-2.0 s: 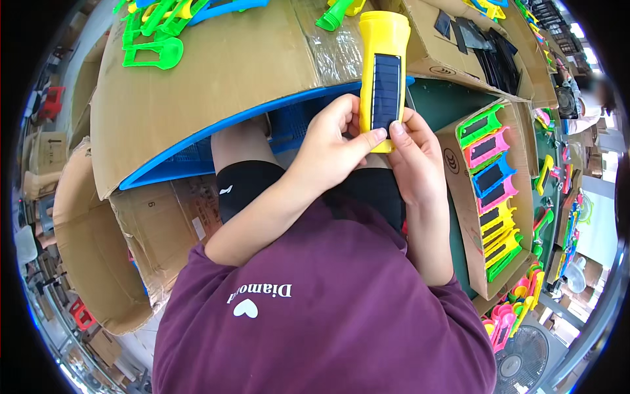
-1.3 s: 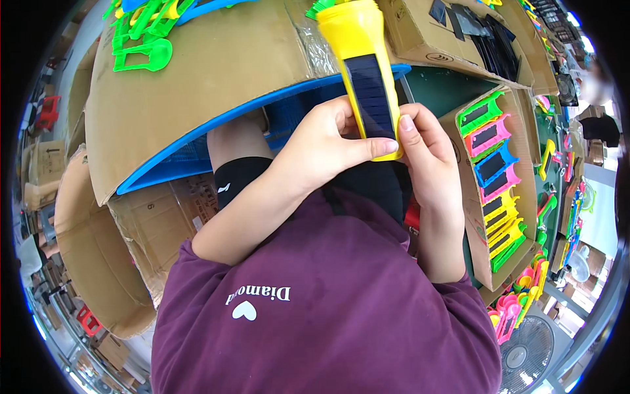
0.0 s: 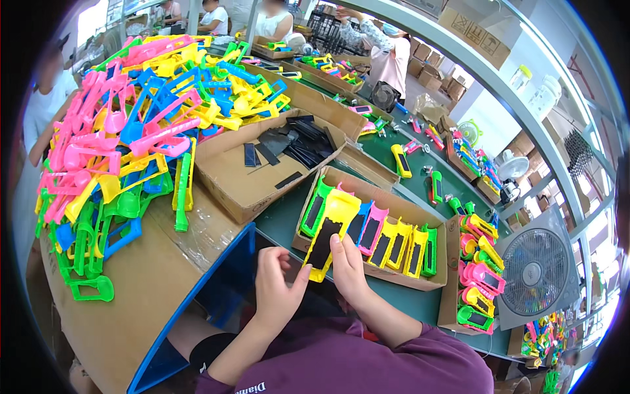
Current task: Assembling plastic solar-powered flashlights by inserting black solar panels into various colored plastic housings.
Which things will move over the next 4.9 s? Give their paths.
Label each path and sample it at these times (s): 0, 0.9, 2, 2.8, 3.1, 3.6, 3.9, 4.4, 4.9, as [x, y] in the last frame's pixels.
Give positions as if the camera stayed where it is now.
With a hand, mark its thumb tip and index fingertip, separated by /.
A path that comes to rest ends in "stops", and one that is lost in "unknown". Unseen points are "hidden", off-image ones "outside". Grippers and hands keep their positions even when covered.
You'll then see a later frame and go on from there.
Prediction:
yellow flashlight housing with solar panel: [330, 234] [390, 242] stops
black solar panel: hidden hidden [269, 157] [254, 263] [267, 258] [322, 261] [321, 262] [326, 262] [341, 258]
left hand: [305, 267]/[287, 253] [298, 290]/[298, 292] [235, 291]/[238, 290] [241, 285]/[235, 271] [236, 272]/[234, 259] [294, 263]/[294, 256] [291, 266]/[292, 260] [300, 266]/[299, 258] [302, 265]/[302, 256]
right hand: [335, 239]/[322, 239] [402, 227]/[414, 219] [281, 162]/[282, 158] [269, 255]/[263, 220] [287, 262]/[290, 230] [341, 267]/[356, 243] [339, 272]/[353, 247] [342, 273]/[357, 249] [386, 256]/[372, 248]

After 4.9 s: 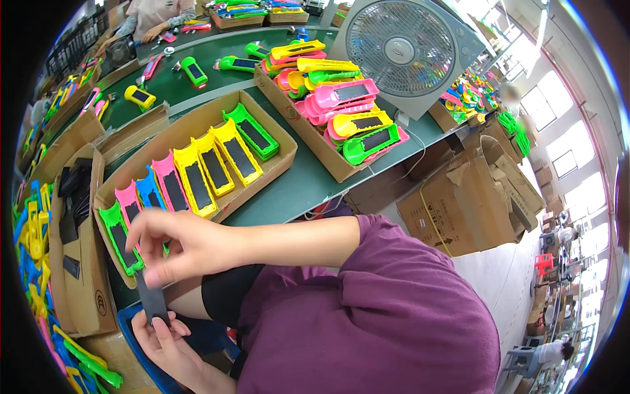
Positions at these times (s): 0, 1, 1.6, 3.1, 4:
black solar panel: [151, 292] [192, 367] outside [183, 393] [210, 393]
green flashlight housing: hidden outside outside [170, 392] outside
right hand: [144, 276]/[143, 264] [193, 361]/[190, 354] [166, 393]/[164, 384] [181, 386]/[159, 378] [192, 372]/[185, 365]

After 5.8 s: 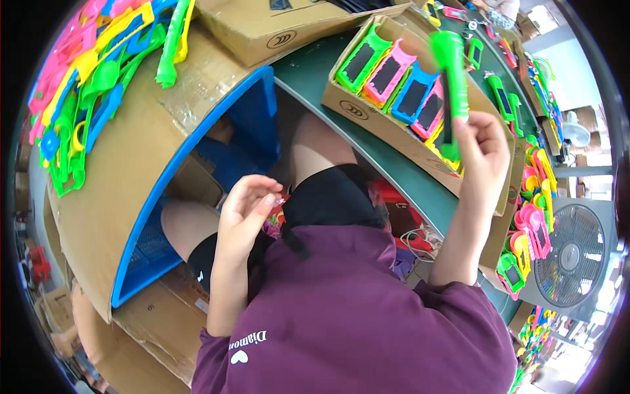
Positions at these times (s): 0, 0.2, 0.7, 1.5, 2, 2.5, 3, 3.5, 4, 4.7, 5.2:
black solar panel: [448, 106] [443, 102] [432, 105] stops
green flashlight housing: [452, 94] [443, 94] [432, 106] stops
black solar panel: hidden hidden hidden outside [263, 157] [285, 155] [320, 141] [268, 156] [245, 182] [243, 199] [256, 228]
blue flashlight housing: [103, 115] [103, 115] [103, 115] [103, 115] [103, 115] [103, 115] [151, 139] [215, 166] [227, 158] [225, 165] [249, 197]
left hand: [277, 199]/[276, 180] [276, 196]/[279, 185] [243, 198]/[246, 190] [225, 197]/[231, 190] [263, 173]/[290, 194] [204, 152]/[194, 139] [150, 165]/[147, 160] [200, 184]/[223, 172] [220, 183]/[238, 158] [233, 196]/[241, 172] [255, 217]/[243, 169]
right hand: [442, 126]/[451, 119] [432, 101]/[449, 91] [423, 51]/[430, 43] outside [321, 118]/[310, 87] [293, 161]/[296, 155] [325, 140]/[319, 145] [281, 151]/[275, 163] [259, 186]/[266, 183] [261, 205]/[262, 171] [274, 193]/[266, 182]

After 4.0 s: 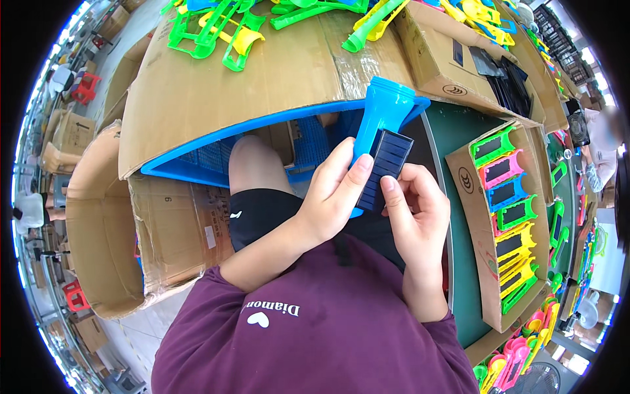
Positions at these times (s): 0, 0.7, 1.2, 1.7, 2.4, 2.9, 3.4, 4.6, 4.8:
black solar panel: [384, 171] [383, 182] [375, 210] [373, 203] [372, 209] [367, 211] [393, 186] [512, 263] [512, 262]
blue flashlight housing: [378, 143] [382, 147] [382, 184] [387, 182] [387, 186] [384, 191] [407, 176] [517, 260] [518, 260]
left hand: [364, 156]/[382, 149] [374, 173]/[383, 161] [378, 201]/[380, 159] [389, 192]/[394, 164] [386, 190]/[398, 173] [394, 195]/[400, 173] [394, 226]/[401, 199] [376, 210]/[383, 207] [358, 200]/[364, 199]
right hand: [384, 181]/[389, 183] [385, 196]/[402, 174] [404, 196]/[400, 183] [402, 200]/[411, 188] [413, 202]/[409, 181] [400, 215]/[409, 195] [433, 186]/[433, 163] [512, 256]/[516, 255] [535, 247]/[539, 241]

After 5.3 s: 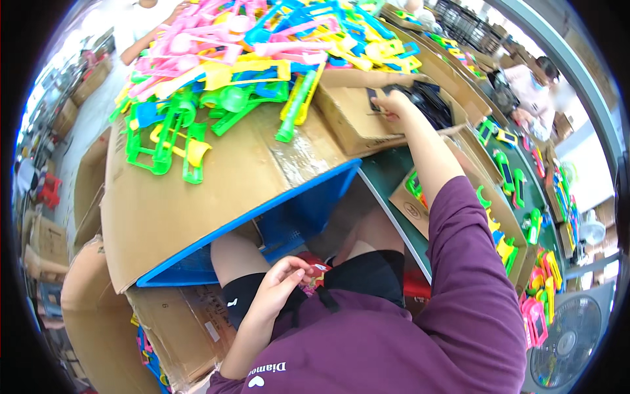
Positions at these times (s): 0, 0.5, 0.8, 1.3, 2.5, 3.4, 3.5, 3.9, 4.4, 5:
black solar panel: hidden [383, 97] [369, 99] [373, 219] [352, 229] [318, 210] [316, 211] [326, 218] [334, 218] [360, 205]
green flashlight housing: [195, 153] [195, 153] [195, 153] [195, 153] [195, 153] [242, 157] [243, 156] [230, 158] [202, 153] [336, 209]
empty yellow flashlight housing: [181, 145] [181, 145] [181, 145] [181, 145] [181, 145] [221, 151] [229, 151] [219, 143] [191, 154] [194, 169]
left hand: [302, 271]/[308, 268] [311, 264]/[318, 262] [302, 244]/[312, 244] [328, 234]/[367, 239] [325, 219]/[331, 206] [226, 198]/[223, 181] [236, 196]/[231, 180] [217, 186]/[204, 180] [215, 185]/[198, 188] [328, 261]/[320, 241]
right hand: [372, 102]/[384, 109] [384, 111]/[395, 113] [387, 94]/[383, 89] [379, 205]/[377, 206] [356, 225]/[355, 220] [325, 218]/[318, 218] [324, 217]/[315, 214] [333, 223]/[328, 225] [341, 222]/[333, 224] [369, 208]/[354, 212]

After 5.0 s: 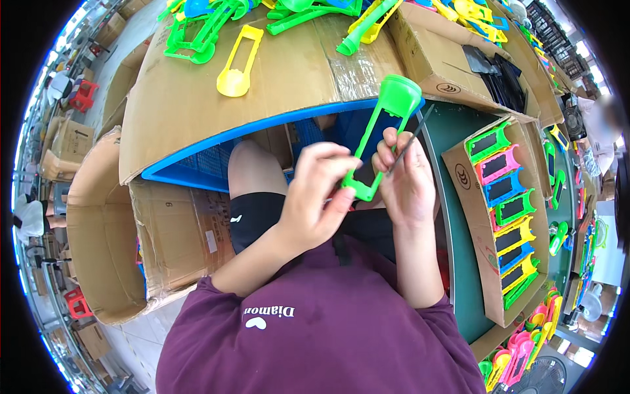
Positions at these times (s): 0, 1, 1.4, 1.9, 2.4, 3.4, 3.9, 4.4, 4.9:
black solar panel: [411, 140] [365, 164] [358, 188] [367, 184] [374, 180] [531, 246] hidden hidden hidden
green flashlight housing: [383, 136] [359, 135] [369, 163] [377, 160] [379, 166] [541, 238] [507, 261] stops
left hand: [355, 191]/[353, 165] [357, 148]/[369, 127] [360, 173]/[368, 143] [377, 168]/[378, 149] [380, 207]/[382, 164] [378, 194]/[389, 180] [357, 183]/[363, 179] [277, 188]/[283, 184] [343, 148]/[357, 146]
right hand: [420, 147]/[402, 145] [374, 175]/[377, 167] [391, 166]/[381, 155] [394, 163]/[393, 155] [398, 171]/[389, 163] [535, 244]/[538, 243] [543, 157]/[541, 156] [475, 72]/[489, 77] [496, 67]/[493, 74]

